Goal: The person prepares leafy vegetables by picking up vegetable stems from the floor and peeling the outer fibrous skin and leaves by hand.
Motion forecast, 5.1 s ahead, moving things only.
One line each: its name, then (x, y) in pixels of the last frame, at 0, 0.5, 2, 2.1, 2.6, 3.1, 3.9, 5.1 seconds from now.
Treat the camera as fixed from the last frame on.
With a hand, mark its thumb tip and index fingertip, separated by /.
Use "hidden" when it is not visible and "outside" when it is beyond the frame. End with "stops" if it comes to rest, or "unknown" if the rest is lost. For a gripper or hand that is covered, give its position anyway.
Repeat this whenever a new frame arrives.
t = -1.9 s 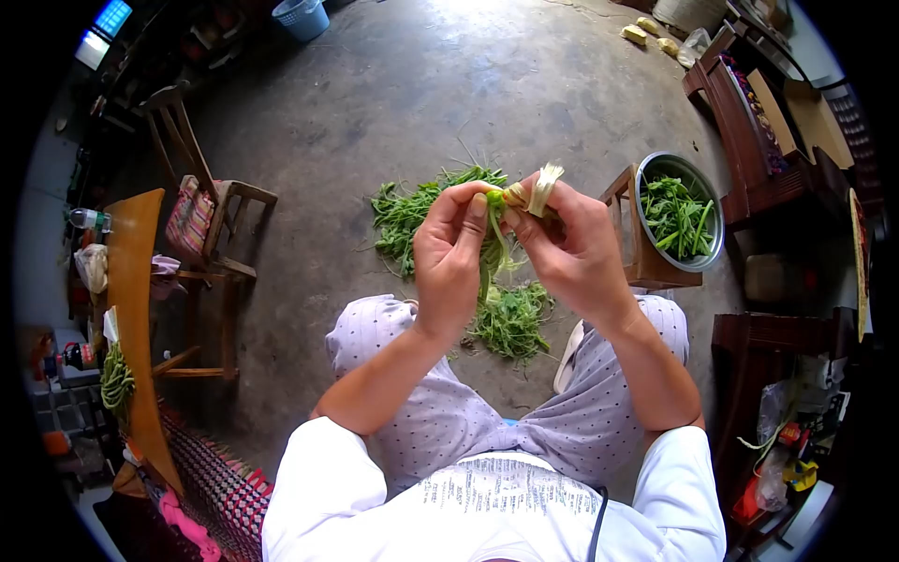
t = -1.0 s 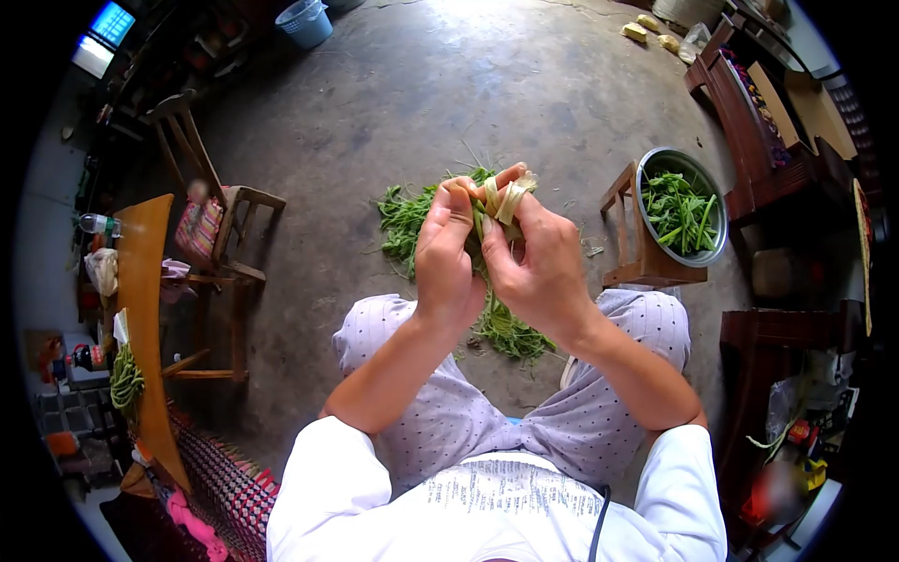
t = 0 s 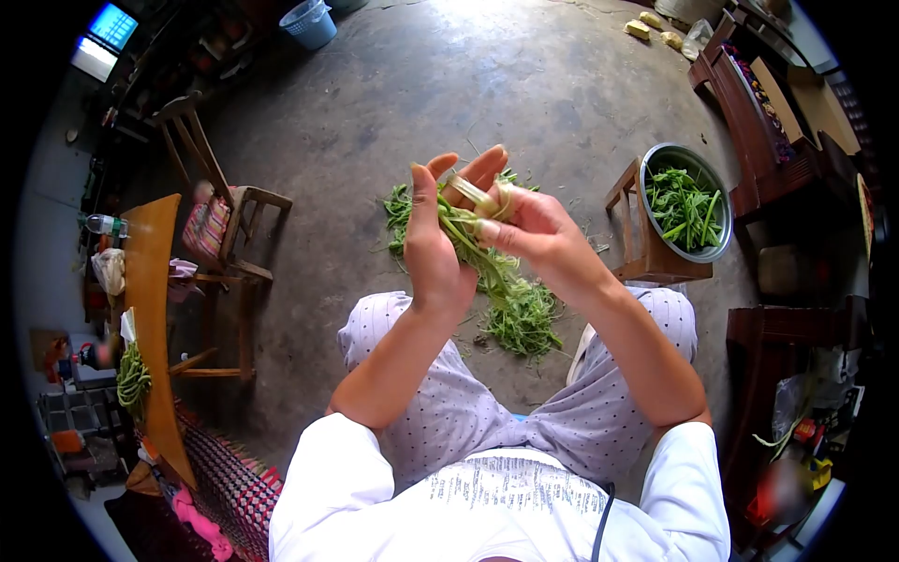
leafy green vegetable stem: (468, 239) (495, 224) (296, 201) (283, 210) (253, 222) (348, 189) (457, 179) (450, 225)
pale fibrous peel strip: (476, 195) (522, 176) (625, 201) (623, 212) (604, 254) hidden hidden hidden
left hand: (410, 172)/(456, 155) (463, 177)/(478, 171) (260, 207)/(246, 203) (246, 219)/(233, 217) (224, 238)/(211, 235) (318, 189)/(299, 164) (433, 159)/(408, 142) (435, 200)/(434, 183)
right hand: (480, 235)/(477, 231) (519, 181)/(509, 175) (617, 208)/(619, 213) (614, 224)/(620, 231) (603, 273)/(615, 270) (559, 312)/(553, 293) (485, 260)/(481, 247) (537, 228)/(520, 232)

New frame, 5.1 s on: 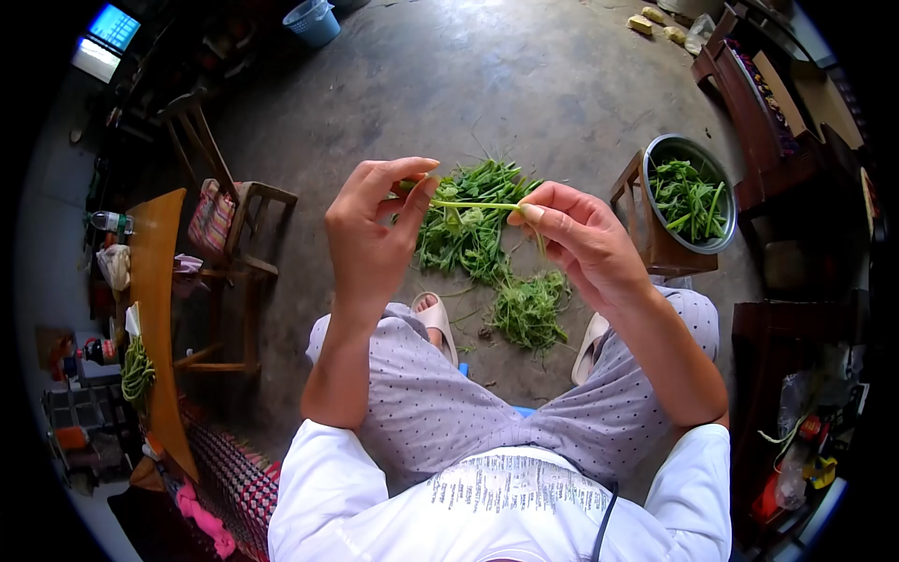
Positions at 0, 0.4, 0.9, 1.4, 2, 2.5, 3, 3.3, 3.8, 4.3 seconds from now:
leafy green vegetable stem: (447, 205) (498, 253) (509, 252) (512, 251) (566, 195) (548, 213) (549, 196) stops
left hand: (432, 182)/(431, 164) (500, 227)/(507, 203) (498, 232)/(498, 223) (521, 251)/(510, 250) (557, 232)/(560, 228) (541, 213)/(542, 203) (539, 208)/(544, 185) (535, 217)/(549, 195) (530, 211)/(538, 193) (522, 193)/(521, 201)
right hand: (533, 205)/(517, 211) (534, 205)/(513, 204) (575, 269)/(573, 249) (613, 240)/(615, 220) (609, 181)/(605, 167) (583, 210)/(577, 203) (564, 207)/(565, 185) (554, 212)/(557, 187) (556, 205)/(557, 192) (557, 214)/(558, 195)

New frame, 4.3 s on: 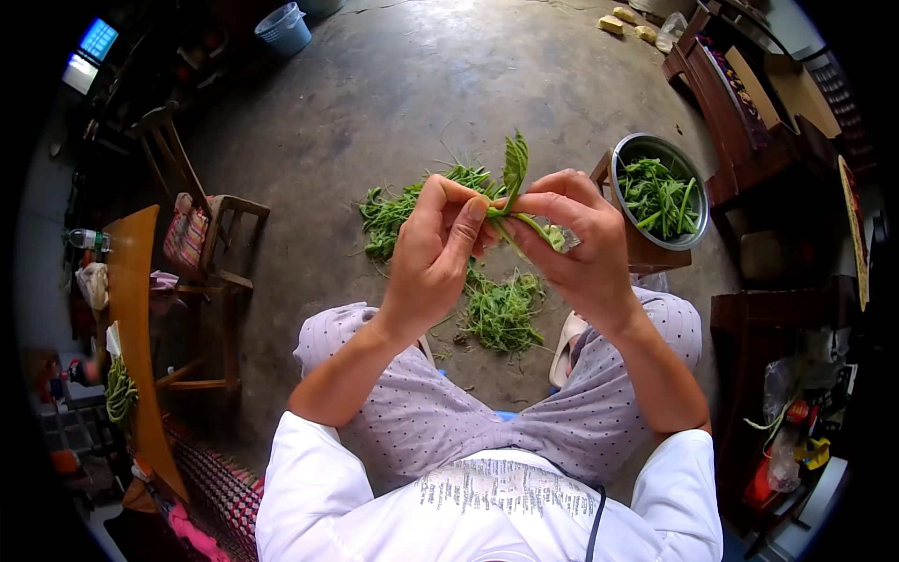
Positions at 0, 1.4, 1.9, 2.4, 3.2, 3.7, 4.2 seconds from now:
leafy green vegetable stem: (508, 209) (523, 241) (504, 232) (432, 207) (510, 253) stops
left hand: (481, 204)/(481, 211) (485, 200)/(505, 204) (452, 183)/(472, 180) (360, 163)/(377, 155) (464, 205)/(484, 200) (485, 217)/(492, 206) (485, 219)/(490, 210)
right hand: (517, 223)/(517, 203) (528, 221)/(513, 207) (559, 201)/(539, 192) (742, 202)/(730, 187) (512, 241)/(509, 229) (515, 235)/(515, 225) (516, 236)/(516, 223)

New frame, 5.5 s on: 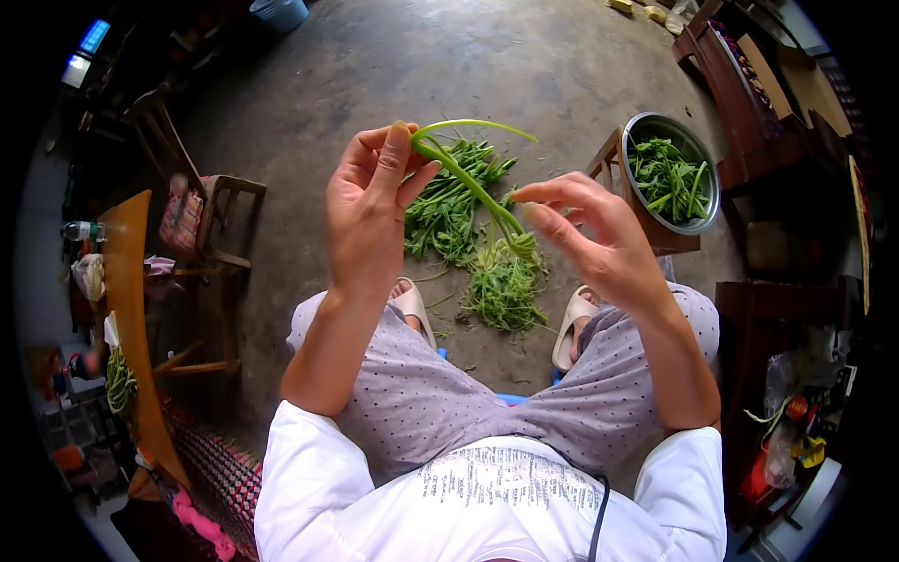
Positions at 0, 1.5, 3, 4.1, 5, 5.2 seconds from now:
leafy green vegetable stem: (475, 190) (528, 197) (521, 181) (514, 187) (520, 189) (525, 189)
left hand: (390, 133)/(407, 135) (502, 216)/(491, 194) (525, 212)/(526, 191) (513, 216)/(526, 193) (518, 219)/(523, 182) (517, 220)/(523, 182)
right hand: (536, 213)/(526, 195) (552, 210)/(553, 195) (546, 218)/(552, 206) stops

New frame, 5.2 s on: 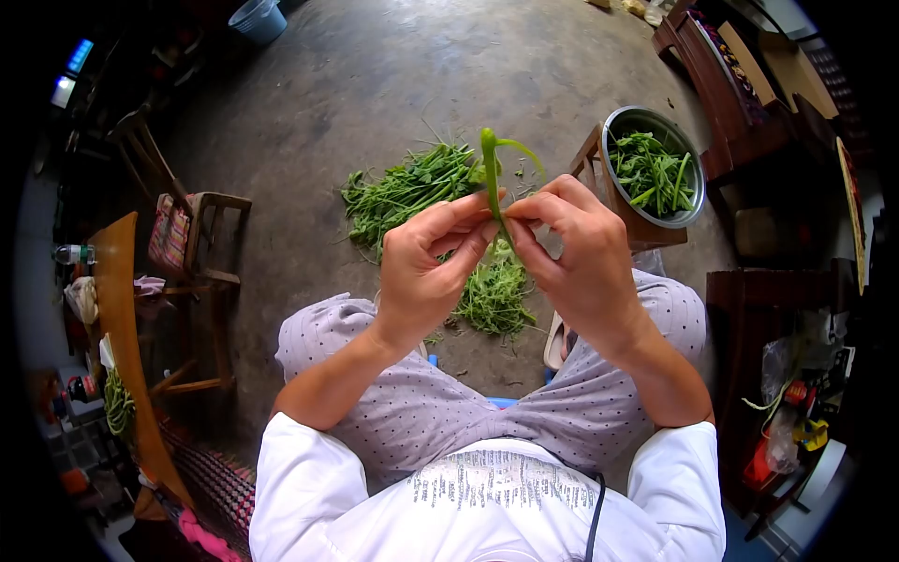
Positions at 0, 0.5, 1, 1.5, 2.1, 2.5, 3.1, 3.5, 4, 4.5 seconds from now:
leafy green vegetable stem: (493, 197) (491, 191) (489, 195) (482, 195) (475, 201) (462, 202) (453, 198) (462, 199) (481, 231) (484, 220)
left hand: (487, 229)/(491, 190) (494, 225)/(498, 206) (468, 208)/(475, 192) (469, 217)/(477, 198) (471, 226)/(475, 195) (463, 231)/(466, 189) (452, 217)/(450, 175) (448, 224)/(434, 204) (456, 231)/(464, 217) (464, 218)/(474, 209)
right hand: (517, 227)/(520, 214) (524, 222)/(530, 210) (668, 146)/(631, 128) (835, 184)/(827, 153) (500, 224)/(499, 210) (492, 213)/(492, 198) (504, 217)/(507, 221) (495, 230)/(502, 219) (507, 240)/(501, 223) (493, 232)/(496, 233)

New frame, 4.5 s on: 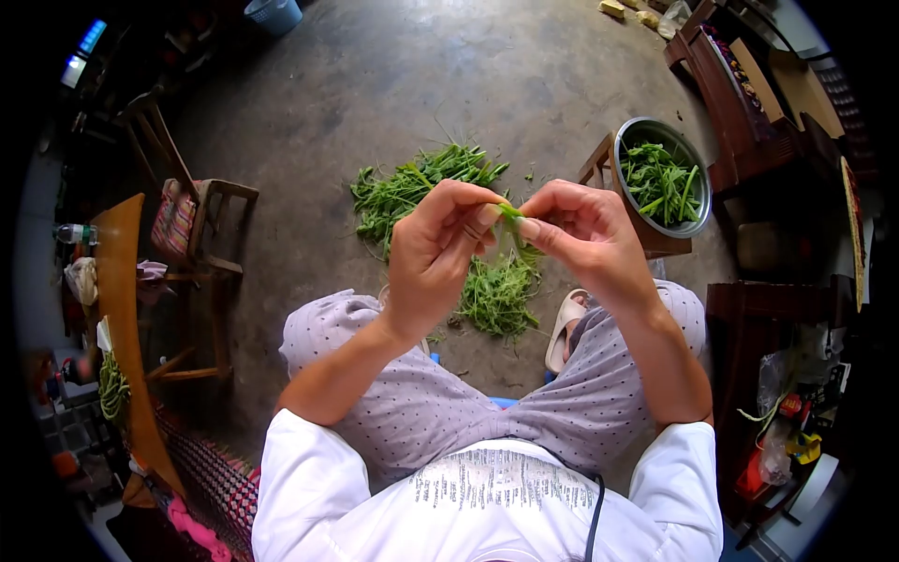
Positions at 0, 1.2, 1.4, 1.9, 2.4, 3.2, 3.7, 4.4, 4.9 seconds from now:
leafy green vegetable stem: (511, 216) (523, 224) (498, 215) (494, 220) (503, 226) (499, 252) (428, 192) (462, 200) (475, 233)
left hand: (493, 213)/(501, 205) (240, 148)/(248, 138) (445, 205)/(443, 190) (478, 210)/(480, 202) (492, 220)/(493, 197) (483, 217)/(495, 213) (380, 149)/(393, 149) (415, 167)/(423, 164) (450, 194)/(453, 179)
right hand: (520, 228)/(521, 230) (525, 222)/(526, 228) (511, 216)/(504, 212) (513, 229)/(509, 206) (526, 211)/(519, 190) (516, 231)/(514, 230) (599, 235)/(600, 215) (552, 251)/(541, 242) (518, 227)/(508, 211)

